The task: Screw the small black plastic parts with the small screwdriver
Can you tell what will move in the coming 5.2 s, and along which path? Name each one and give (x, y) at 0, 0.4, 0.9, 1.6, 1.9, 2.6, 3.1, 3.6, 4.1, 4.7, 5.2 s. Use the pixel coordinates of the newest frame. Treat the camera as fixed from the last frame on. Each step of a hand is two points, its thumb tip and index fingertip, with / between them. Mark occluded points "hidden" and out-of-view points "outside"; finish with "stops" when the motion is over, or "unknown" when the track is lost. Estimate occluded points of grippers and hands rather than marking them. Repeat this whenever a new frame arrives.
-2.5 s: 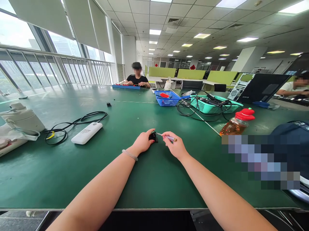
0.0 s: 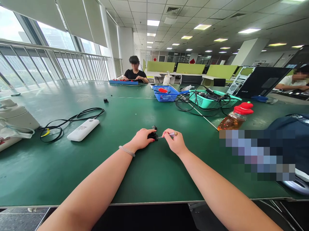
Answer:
small screwdriver: (168, 135) (164, 139) (171, 132) (166, 133) (167, 130) (163, 131) (170, 130) stops
small black plastic parts: (153, 135) (153, 135) (154, 132) (153, 131) (150, 133) (153, 132) (154, 135) (156, 139) (103, 150) (70, 149) (69, 150)
left hand: (154, 140)/(156, 130) (154, 140)/(157, 132) (154, 134)/(157, 127) (152, 133)/(155, 126) (144, 129)/(146, 126) (157, 136)/(155, 127) (158, 138)/(156, 130) (160, 140)/(159, 137) (103, 152)/(107, 148) (69, 143)/(71, 136) (65, 148)/(70, 142)
right hand: (165, 132)/(164, 138) (159, 137)/(158, 141) (169, 128)/(166, 132) (162, 132)/(162, 134) (164, 130)/(163, 129) (162, 132)/(160, 131) (172, 124)/(168, 129) (176, 122)/(171, 129) (174, 123)/(170, 130) stops

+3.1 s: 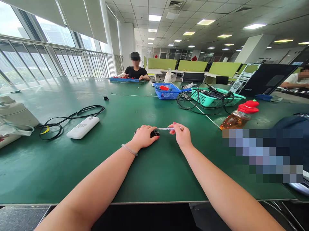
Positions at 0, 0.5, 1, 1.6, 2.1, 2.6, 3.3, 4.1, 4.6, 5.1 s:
small black plastic parts: (154, 133) (157, 137) (102, 149) (68, 148) (67, 149) (68, 149) (68, 150) (71, 148) (76, 148) (72, 149)
left hand: (158, 137)/(157, 128) (160, 139)/(160, 136) (103, 151)/(106, 147) (67, 141)/(70, 134) (63, 147)/(69, 141) (66, 146)/(71, 142) (62, 153)/(66, 144) (72, 149)/(77, 141) (75, 152)/(79, 141) (70, 151)/(78, 143)

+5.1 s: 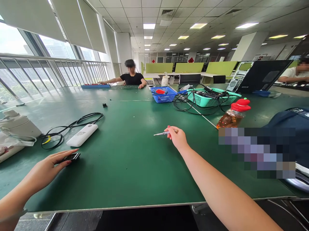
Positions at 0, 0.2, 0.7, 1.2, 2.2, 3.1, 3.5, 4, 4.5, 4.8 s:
small screwdriver: (166, 133) (166, 133) (166, 133) (165, 129) (156, 147) (157, 146) (157, 146) (157, 147) (157, 146) (158, 143)
small black plastic parts: (72, 157) (71, 159) (73, 161) (148, 137) (152, 136) stops
left hand: (70, 159)/(78, 150) (70, 160)/(77, 151) (72, 161)/(78, 154) (149, 140)/(151, 137) (151, 139)/(155, 132) stops
right hand: (167, 125)/(164, 132) (168, 125)/(165, 132) (167, 126)/(165, 133) (163, 131)/(161, 129) (150, 146)/(155, 150) (152, 144)/(156, 149) (151, 143)/(156, 148) (151, 144)/(155, 149) (151, 143)/(156, 148) (153, 141)/(156, 146)

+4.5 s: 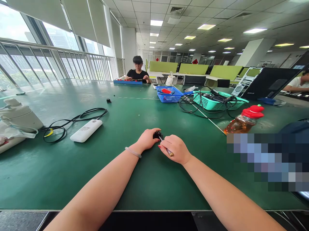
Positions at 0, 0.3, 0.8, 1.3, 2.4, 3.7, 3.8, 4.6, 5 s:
small screwdriver: (166, 147) (167, 144) (174, 141) (174, 136) (175, 138) (177, 134) stops
left hand: (158, 139)/(161, 130) (158, 139)/(160, 130) (159, 140)/(161, 132) (159, 140)/(161, 132) (159, 140)/(162, 133) (159, 133)/(161, 127) (155, 130)/(157, 124) (159, 134)/(158, 129) (163, 138)/(162, 129)
right hand: (161, 144)/(165, 149) (162, 141)/(166, 147) (169, 137)/(170, 144) (170, 134)/(170, 140) (170, 132)/(171, 140) (175, 129)/(173, 136) (178, 127)/(175, 132) (179, 126)/(176, 135) (178, 126)/(175, 133)

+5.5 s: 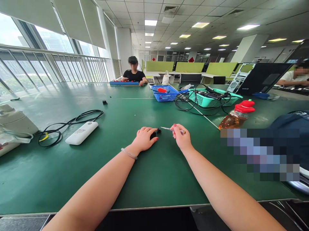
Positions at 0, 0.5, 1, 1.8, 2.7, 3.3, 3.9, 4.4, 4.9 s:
small screwdriver: (173, 130) (173, 132) (171, 131) (181, 130) (180, 130) (179, 131) (178, 131) (178, 131) (174, 129)
small black plastic parts: (155, 133) (155, 133) (157, 134) (158, 141) (63, 152) (62, 154) (63, 157) (70, 153) (76, 153)
left hand: (157, 137)/(158, 129) (157, 138)/(158, 128) (154, 135)/(157, 128) (161, 144)/(160, 141) (61, 151)/(65, 144) (55, 149)/(62, 148) (62, 156)/(61, 149) (70, 153)/(76, 143) (80, 152)/(84, 144)
right hand: (174, 124)/(171, 131) (174, 124)/(170, 133) (172, 124)/(169, 132) (186, 121)/(179, 130) (186, 121)/(180, 130) (183, 122)/(178, 131) (182, 122)/(177, 131) (182, 122)/(177, 131) (174, 126)/(171, 131)

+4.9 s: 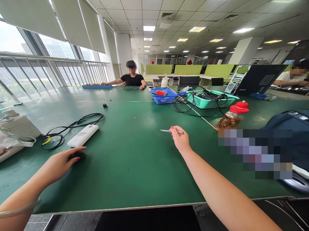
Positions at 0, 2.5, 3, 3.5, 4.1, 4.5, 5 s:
small screwdriver: (172, 131) (160, 131) (160, 131) (162, 131) (168, 137) (165, 139) (164, 142)
small black plastic parts: (78, 155) (152, 140) stops
right hand: (171, 128)/(169, 133) (159, 135)/(155, 133) (159, 136)/(154, 132) (160, 134)/(156, 130) (164, 134)/(164, 140) (163, 137)/(162, 141) (162, 141)/(160, 143)

